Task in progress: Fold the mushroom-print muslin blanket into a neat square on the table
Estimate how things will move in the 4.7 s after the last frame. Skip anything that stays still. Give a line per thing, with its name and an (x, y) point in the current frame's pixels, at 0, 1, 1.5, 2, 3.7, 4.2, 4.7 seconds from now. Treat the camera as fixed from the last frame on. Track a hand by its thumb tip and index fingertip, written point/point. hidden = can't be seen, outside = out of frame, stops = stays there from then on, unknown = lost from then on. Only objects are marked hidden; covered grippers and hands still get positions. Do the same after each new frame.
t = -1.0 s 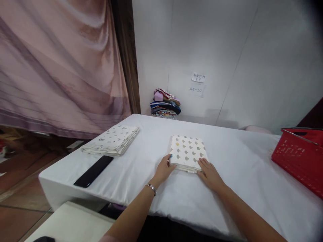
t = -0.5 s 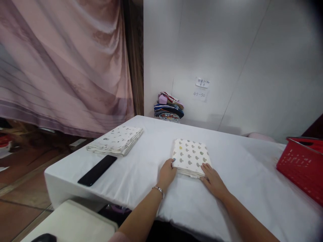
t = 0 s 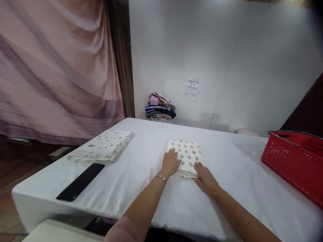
folded mushroom-print muslin blanket: (184, 157) (182, 156) (184, 156) (190, 163) (194, 162) (192, 162) (191, 157)
left hand: (178, 161)/(178, 154) (179, 153)/(174, 148) (174, 153)/(169, 148) (182, 173)/(180, 170) (186, 166)/(186, 159) (189, 172)/(188, 163) (179, 173)/(185, 165)
right hand: (195, 179)/(193, 166) (190, 159)/(192, 153) (197, 159)/(199, 154) (208, 159)/(208, 151) (192, 189)/(186, 176) (211, 159)/(210, 154) (209, 165)/(211, 161)

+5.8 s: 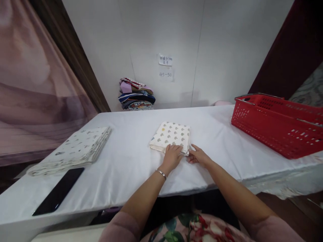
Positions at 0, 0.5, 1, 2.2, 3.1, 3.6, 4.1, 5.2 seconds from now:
left hand: (183, 155)/(184, 148) (183, 149)/(183, 152) (181, 148)/(182, 152) (182, 154)/(186, 148) (182, 154)/(186, 149) (183, 156)/(188, 149) (188, 160)/(189, 150) (152, 148)/(154, 141)
right hand: (188, 149)/(191, 144) (187, 152)/(189, 147) (188, 144)/(187, 145) (187, 140)/(187, 142) (186, 133)/(185, 136) (189, 133)/(187, 134) (182, 139)/(183, 134) (179, 155)/(177, 150)

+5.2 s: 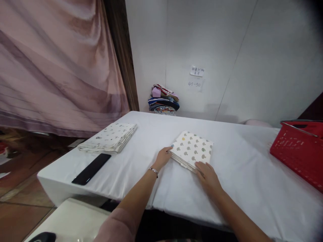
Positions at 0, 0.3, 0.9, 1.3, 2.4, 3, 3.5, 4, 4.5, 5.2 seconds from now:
folded mushroom-print muslin blanket: (192, 150) (193, 150) (193, 149) (192, 149) (192, 153) (189, 161) (189, 162) (190, 162) (191, 157) (196, 152)
left hand: (169, 154)/(172, 148) (171, 155)/(175, 150) (178, 156)/(181, 155) (176, 153)/(178, 155) (171, 152)/(171, 148) (182, 155)/(179, 147) (182, 155)/(179, 147) (181, 155)/(180, 147) (189, 180)/(199, 176) (180, 165)/(184, 162)
right hand: (197, 170)/(195, 164) (196, 168)/(194, 167) (195, 164)/(193, 162) (192, 166)/(192, 165) (197, 175)/(188, 168) (194, 158)/(194, 151) (193, 148)/(195, 142) (196, 148)/(199, 143) (204, 149)/(211, 149) (198, 167)/(195, 161)

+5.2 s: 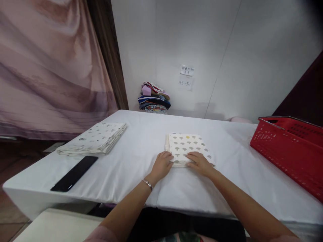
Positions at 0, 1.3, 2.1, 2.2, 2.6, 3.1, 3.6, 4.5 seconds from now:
left hand: (172, 162)/(175, 159) (172, 150)/(169, 152) (175, 150)/(175, 145) (175, 150)/(175, 145) (177, 149)/(176, 145) stops
right hand: (189, 163)/(185, 157) (189, 168)/(181, 161) (190, 169)/(182, 161) (189, 163)/(183, 157) (193, 151)/(193, 145) (198, 143)/(199, 139) (194, 142)/(195, 137) (207, 160)/(209, 154)

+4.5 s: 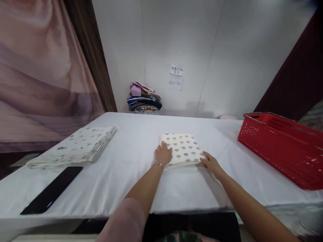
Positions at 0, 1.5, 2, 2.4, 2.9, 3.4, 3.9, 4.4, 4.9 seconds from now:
folded mushroom-print muslin blanket: (181, 149) (189, 152) (189, 152) (190, 152) (188, 152) stops
left hand: (171, 148)/(168, 144) (170, 160)/(171, 153) (176, 161)/(179, 158) (174, 159)/(176, 154) (171, 158)/(171, 155) (176, 166)/(177, 162) (179, 163)/(179, 166) (178, 161)/(177, 165) (178, 160)/(177, 164)
right hand: (201, 158)/(203, 152) (197, 168)/(194, 163) (195, 170)/(192, 166) (196, 170)/(193, 167) (201, 164)/(203, 154) (200, 165)/(197, 160) (196, 165)/(192, 163) (195, 165)/(192, 163) (194, 163)/(190, 162)

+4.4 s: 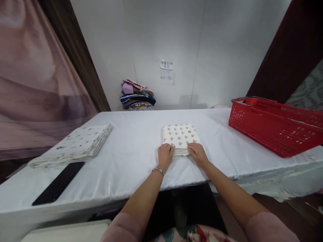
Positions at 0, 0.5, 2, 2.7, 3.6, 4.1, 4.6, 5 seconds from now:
left hand: (174, 147)/(173, 150) (173, 146)/(173, 150) (176, 148)/(178, 150) (176, 150)/(178, 151) (174, 151)/(176, 152) (175, 151)/(178, 149) (174, 152)/(179, 151) (177, 153)/(179, 152)

